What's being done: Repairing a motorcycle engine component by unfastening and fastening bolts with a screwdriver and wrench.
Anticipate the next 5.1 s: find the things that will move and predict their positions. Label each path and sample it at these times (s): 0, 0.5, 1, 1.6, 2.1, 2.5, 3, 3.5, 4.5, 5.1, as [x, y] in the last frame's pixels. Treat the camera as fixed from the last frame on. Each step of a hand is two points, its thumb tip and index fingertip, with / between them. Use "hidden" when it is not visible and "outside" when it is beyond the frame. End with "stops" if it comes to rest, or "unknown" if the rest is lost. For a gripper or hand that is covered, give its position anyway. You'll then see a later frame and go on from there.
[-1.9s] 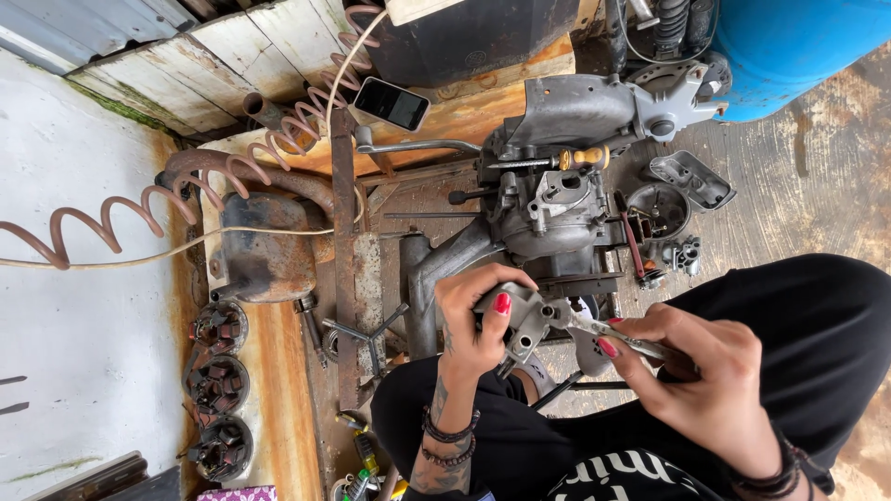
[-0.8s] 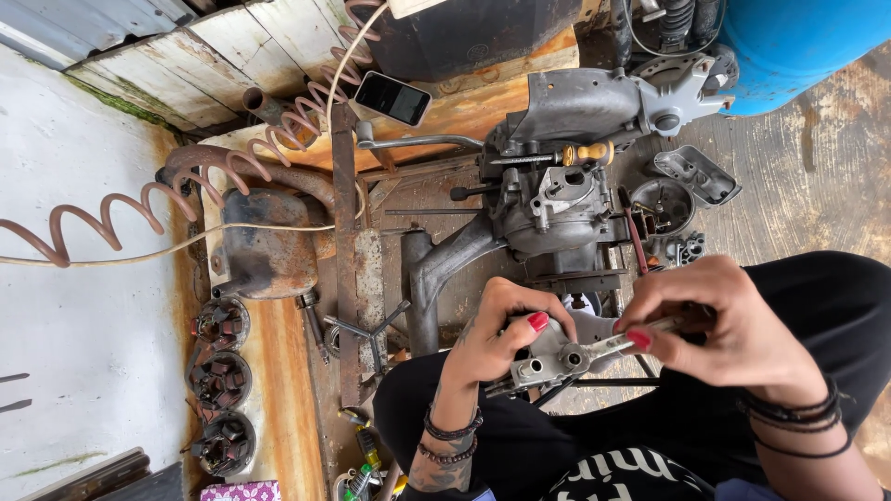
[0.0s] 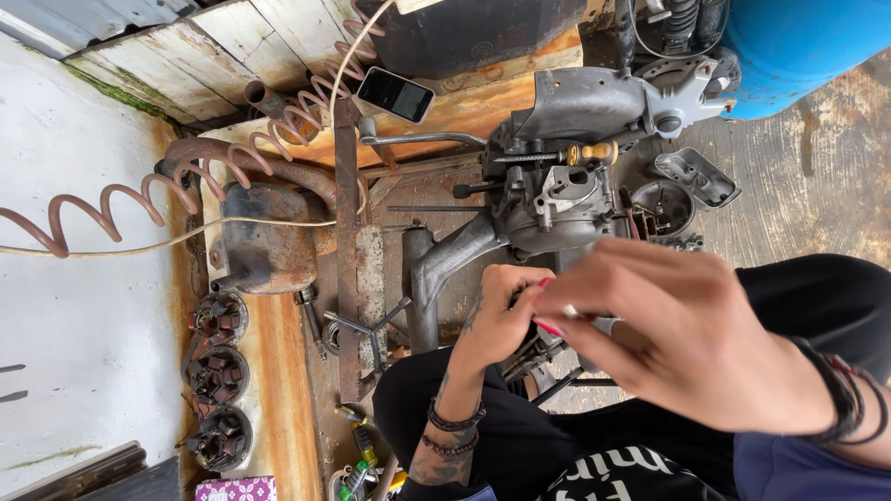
gray metal engine component: [535, 354] [527, 319] [547, 336] [552, 332] [518, 320] [540, 312] [545, 300] [550, 307] [557, 313] [556, 311]
silver combination wrench: [565, 315] [659, 330] [636, 290] [512, 246] [633, 304] [647, 301] [639, 308] [647, 316] [635, 313] [658, 307]
left hand: [551, 285]/[555, 316] [519, 273]/[551, 294] [549, 294]/[575, 316] [550, 292]/[568, 301] [514, 263]/[554, 293] [539, 269]/[574, 294] [525, 268]/[560, 273] [537, 284]/[560, 276] [551, 284]/[572, 276] [530, 279]/[561, 275]
right hand: [556, 327]/[549, 302] [664, 350]/[674, 336] [628, 300]/[622, 260] [485, 245]/[476, 232] [635, 323]/[614, 297] [643, 311]/[629, 294] [635, 315]/[634, 308] [649, 330]/[630, 308] [655, 317]/[639, 299] [663, 306]/[660, 309]

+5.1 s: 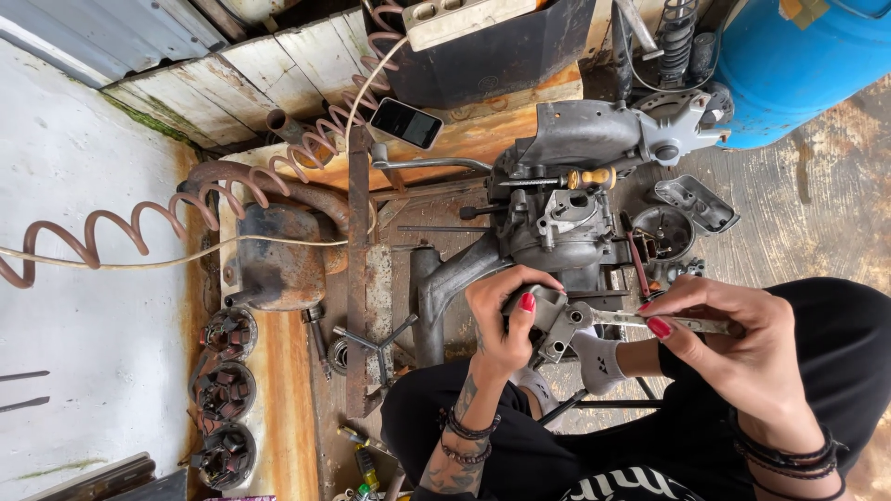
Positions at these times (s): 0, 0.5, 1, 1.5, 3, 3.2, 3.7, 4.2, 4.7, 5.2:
gray metal engine component: [555, 324] [568, 329] [558, 326] [554, 327] [534, 317] [541, 316] [546, 316] [559, 323] [567, 331] [543, 325]
silver combination wrench: [651, 321] [638, 300] [663, 285] [644, 284] [642, 312] [647, 313] [647, 316] [633, 279] [569, 261] [662, 248]
left hand: [530, 293]/[560, 291] [555, 306]/[575, 295] [535, 291]/[566, 291] [531, 294]/[567, 296] [516, 282]/[553, 290] [525, 280]/[556, 290] [526, 282]/[558, 289] [542, 292]/[567, 299] [548, 297]/[571, 304] [528, 283]/[564, 295]
right hand: [657, 320]/[654, 323] [659, 303]/[659, 300] [703, 267]/[680, 280] [674, 265]/[655, 291] [659, 330]/[679, 328] [657, 332]/[649, 307] [660, 332]/[657, 314] [648, 273]/[631, 249] [556, 242]/[536, 200] [711, 231]/[700, 211]

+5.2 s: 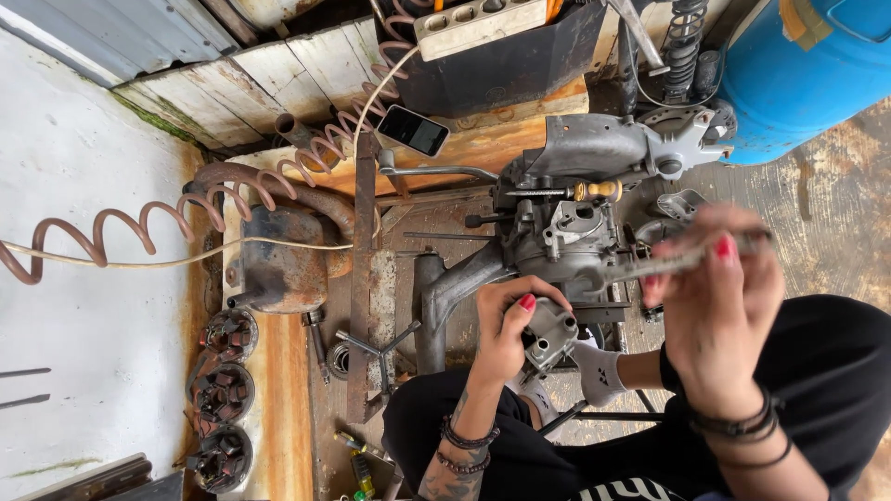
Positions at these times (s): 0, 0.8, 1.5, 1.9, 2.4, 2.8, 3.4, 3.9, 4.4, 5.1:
gray metal engine component: [548, 335] [553, 329] [579, 360] [557, 331] [559, 330] [573, 343] [571, 344] [562, 337] [562, 336] [569, 350]
silver combination wrench: [668, 263] [655, 353] [644, 247] [667, 352] [655, 354] [667, 307] [690, 307] [654, 396] [662, 339] [702, 308]
left hand: [534, 294]/[569, 307] [521, 304]/[558, 300] [577, 322]/[606, 337] [531, 304]/[567, 298] [527, 307]/[567, 298] [558, 308]/[593, 318] [567, 308]/[600, 319] [538, 305]/[578, 307] [533, 310]/[576, 306] [552, 317]/[592, 322]
right hand: [717, 247]/[707, 228] [702, 373]/[684, 370] [664, 211]/[658, 221] [736, 379]/[708, 363] [712, 377]/[690, 367] [718, 272]/[687, 293] [748, 292]/[729, 302] [716, 446]/[668, 411] [722, 345]/[675, 354] [763, 298]/[725, 311]

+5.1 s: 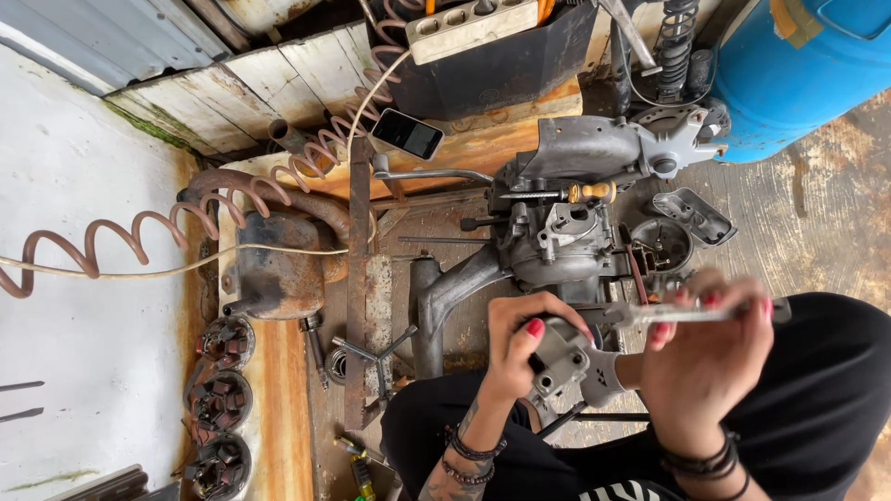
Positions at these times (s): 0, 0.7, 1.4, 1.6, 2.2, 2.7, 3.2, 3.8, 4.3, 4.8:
gray metal engine component: [558, 356] [548, 348] [553, 352] [554, 352] [551, 347] [555, 352] [560, 375] [550, 367] [553, 345] [567, 361]
silver combination wrench: [691, 313] [637, 407] [646, 411] [647, 411] [645, 376] [649, 324] [604, 315] [654, 298] [647, 397] [643, 309]
left hand: [541, 324]/[582, 328] [521, 318]/[566, 315] [528, 321]/[573, 320] [529, 321]/[572, 320] [523, 315]/[569, 316] [536, 313]/[577, 324] [572, 334]/[602, 362] [555, 321]/[591, 351] [532, 312]/[571, 316] [551, 321]/[588, 336]
right hand: [750, 302]/[713, 315] [700, 459]/[651, 424] [720, 471]/[664, 431] [718, 468]/[663, 429] [711, 412]/[665, 393] [705, 306]/[658, 324] [626, 255]/[604, 294] [704, 280]/[675, 295] [699, 455]/[651, 403] [678, 283]/[652, 305]

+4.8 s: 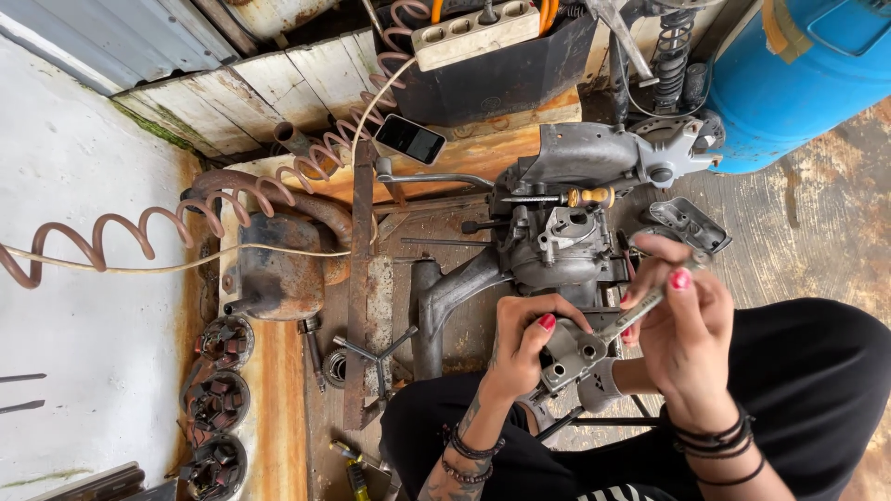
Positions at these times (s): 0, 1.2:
gray metal engine component: [569, 356] [554, 333]
silver combination wrench: [643, 305] [702, 365]
left hand: [554, 316]/[589, 332] [534, 306]/[572, 309]
right hand: [678, 279]/[653, 301] [760, 387]/[725, 378]

